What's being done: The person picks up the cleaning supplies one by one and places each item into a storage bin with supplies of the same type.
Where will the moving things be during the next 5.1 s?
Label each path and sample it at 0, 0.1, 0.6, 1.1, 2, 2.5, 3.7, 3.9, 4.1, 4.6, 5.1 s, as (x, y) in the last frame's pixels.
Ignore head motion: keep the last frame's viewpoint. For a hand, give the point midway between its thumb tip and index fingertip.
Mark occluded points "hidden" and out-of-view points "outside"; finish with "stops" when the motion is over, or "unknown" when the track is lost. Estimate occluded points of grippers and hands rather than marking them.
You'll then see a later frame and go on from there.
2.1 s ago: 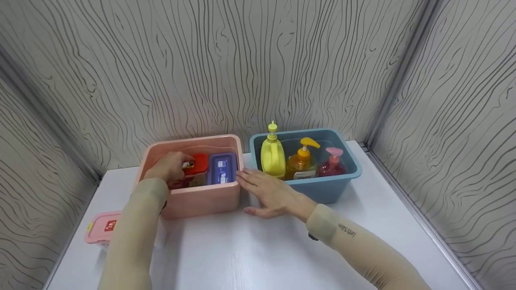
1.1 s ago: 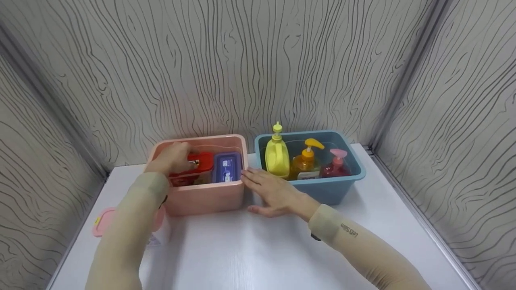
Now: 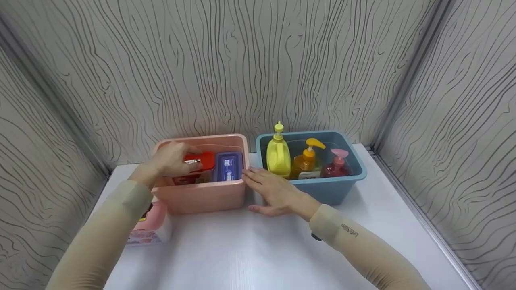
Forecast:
left hand: (209, 165) (208, 166) (205, 170) (195, 174) (179, 188) (167, 198) (156, 220) (157, 223) (157, 226) stops

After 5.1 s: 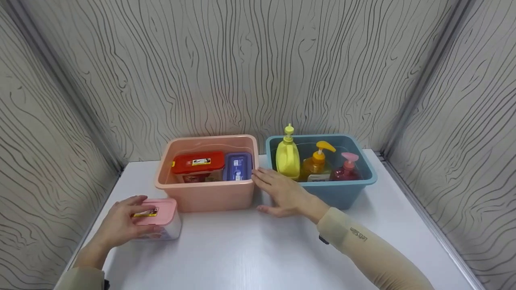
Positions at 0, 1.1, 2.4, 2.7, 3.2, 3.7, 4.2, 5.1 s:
white detergent box with pink lid: (152, 221) (151, 224) (153, 224) (153, 223) (156, 220) (159, 219) (161, 216) (166, 202)
left hand: (167, 225) (167, 226) (167, 227) (169, 226) (173, 223) (175, 219) (177, 215) (185, 201)

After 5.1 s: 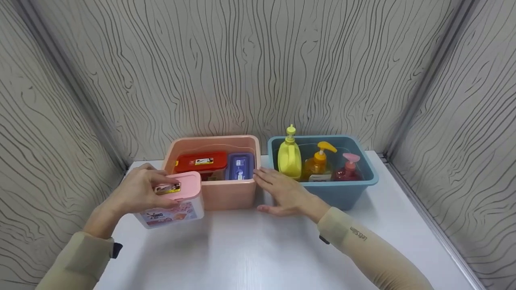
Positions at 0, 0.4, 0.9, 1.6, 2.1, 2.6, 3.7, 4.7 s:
white detergent box with pink lid: (169, 200) (173, 192) (179, 182) (187, 167) (191, 161) (194, 158) (197, 163) (195, 167)
left hand: (187, 199) (191, 192) (195, 182) (203, 168) (206, 161) (210, 159) (216, 164) (213, 172)

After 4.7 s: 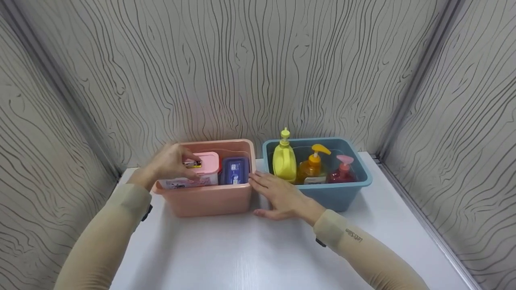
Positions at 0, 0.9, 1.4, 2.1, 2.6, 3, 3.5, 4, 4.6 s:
white detergent box with pink lid: (189, 172) (190, 175) (192, 175) (194, 176) (195, 182) stops

